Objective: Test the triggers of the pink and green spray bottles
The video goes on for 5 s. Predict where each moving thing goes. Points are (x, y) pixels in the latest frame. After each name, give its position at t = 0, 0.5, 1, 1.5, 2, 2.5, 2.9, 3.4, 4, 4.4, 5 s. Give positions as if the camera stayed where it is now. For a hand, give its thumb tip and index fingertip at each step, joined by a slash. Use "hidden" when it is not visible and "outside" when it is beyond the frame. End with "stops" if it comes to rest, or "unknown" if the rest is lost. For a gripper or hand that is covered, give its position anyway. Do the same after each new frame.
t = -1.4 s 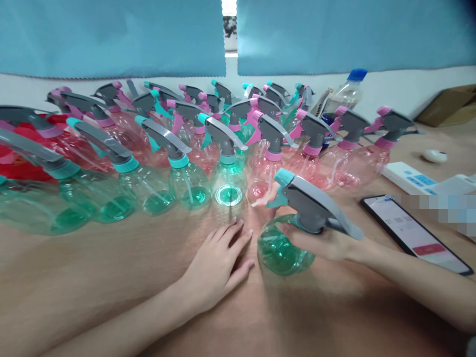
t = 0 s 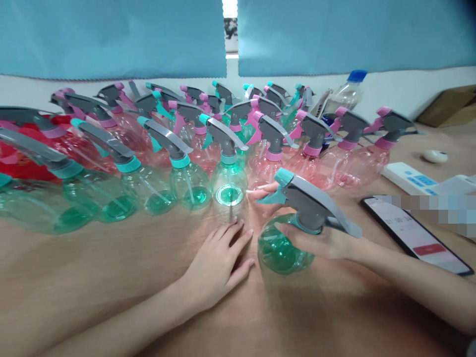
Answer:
right hand: (282, 225)/(256, 194) (283, 227)/(256, 197) (285, 226)/(269, 213) (286, 223)/(289, 226) (284, 225)/(257, 198) (283, 223)/(256, 191) (285, 223)/(255, 196) (283, 225)/(257, 200) (286, 227)/(263, 211) (290, 227)/(293, 232) (281, 223)/(257, 193)

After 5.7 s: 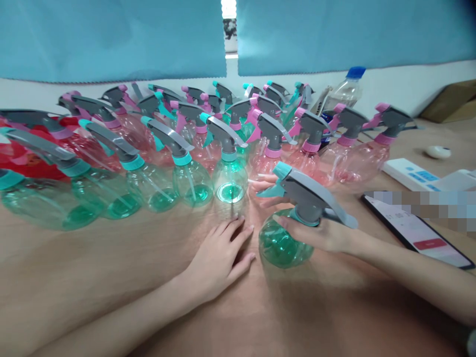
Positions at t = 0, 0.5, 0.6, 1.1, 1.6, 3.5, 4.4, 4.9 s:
green spray bottle with grey and teal trigger: (293, 224) (293, 223) (294, 223) (294, 224) (297, 227) (32, 330) outside outside
green spray bottle with grey and teal trigger: (40, 197) (40, 197) (40, 197) (40, 197) (40, 197) (40, 197) (40, 197) (50, 214)
right hand: (277, 217)/(259, 184) (280, 217)/(257, 185) (282, 218)/(258, 188) (284, 220)/(276, 211) (284, 219)/(276, 213) outside (3, 235)/(53, 201) (2, 235)/(53, 206)

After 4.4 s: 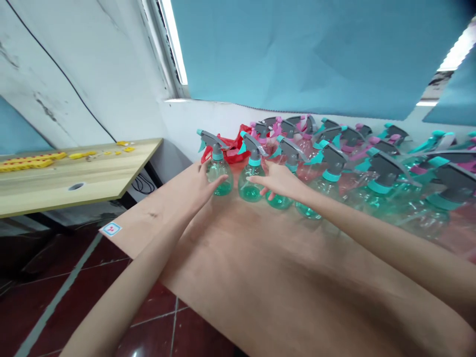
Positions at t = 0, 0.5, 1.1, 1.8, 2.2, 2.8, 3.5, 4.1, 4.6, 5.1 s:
green spray bottle with grey and teal trigger: (218, 171) (224, 169) (224, 168) (226, 164) stops
green spray bottle with grey and teal trigger: (252, 177) (251, 176) (253, 181) (447, 279) outside outside stops
left hand: (227, 176)/(215, 161) (232, 175)/(218, 160) (229, 176)/(210, 158) (371, 288)/(367, 288) outside outside outside (468, 319)/(474, 320) (475, 309)/(471, 316) (457, 297)/(452, 302)
right hand: (248, 179)/(257, 169) (242, 178)/(253, 172) (246, 186)/(256, 173) (451, 307)/outside outside outside outside outside outside outside

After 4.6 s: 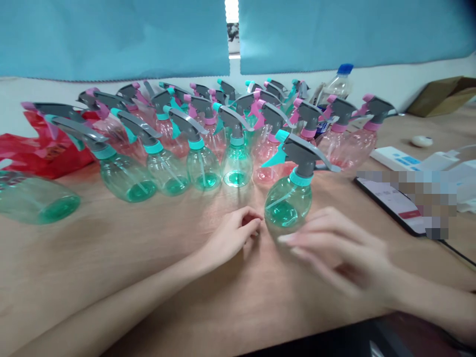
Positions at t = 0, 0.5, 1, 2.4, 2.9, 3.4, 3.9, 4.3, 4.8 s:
left hand: (260, 221)/(264, 224) (255, 217)/(257, 221) (248, 214)/(251, 213) (246, 217)/(252, 205) stops
right hand: (300, 248)/(286, 245) (295, 193)/(292, 147) (276, 178)/(270, 161) (275, 182)/(253, 160) (272, 187)/(263, 175) (271, 187)/(251, 160) (272, 186)/(253, 163) (271, 183)/(249, 162) (276, 185)/(267, 184)

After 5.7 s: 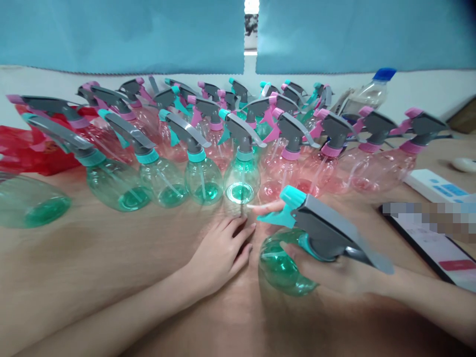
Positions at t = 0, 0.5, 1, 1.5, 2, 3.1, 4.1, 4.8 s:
green spray bottle with grey and teal trigger: (302, 250) (301, 225) (302, 212) (304, 212) (304, 211) (303, 223) stops
left hand: (250, 245)/(257, 238) (250, 246)/(256, 229) stops
right hand: (281, 245)/(260, 231) (290, 220)/(269, 190) (293, 202)/(289, 198) (292, 202)/(271, 178) (294, 205)/(277, 191) (286, 217)/(265, 180) (285, 217)/(265, 183) (286, 218)/(262, 188)

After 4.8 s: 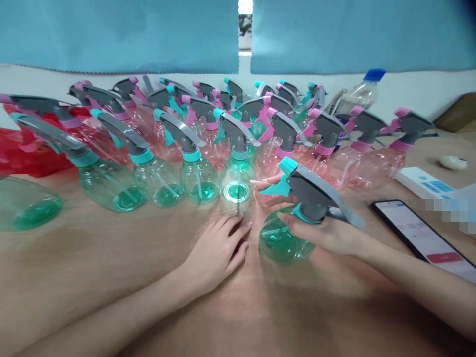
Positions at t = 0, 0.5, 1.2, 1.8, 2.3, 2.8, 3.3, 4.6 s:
left hand: (246, 243)/(253, 227) (246, 243)/(251, 228) (246, 243)/(251, 227) (246, 243)/(251, 227) (246, 244)/(251, 227) (246, 243)/(252, 227) (246, 243)/(252, 228) (234, 238)/(250, 227)
right hand: (280, 215)/(256, 186) (286, 212)/(286, 226) (281, 214)/(254, 187) (285, 215)/(255, 190) (280, 214)/(253, 180) (279, 215)/(255, 182) (286, 212)/(275, 220) (272, 218)/(264, 174)

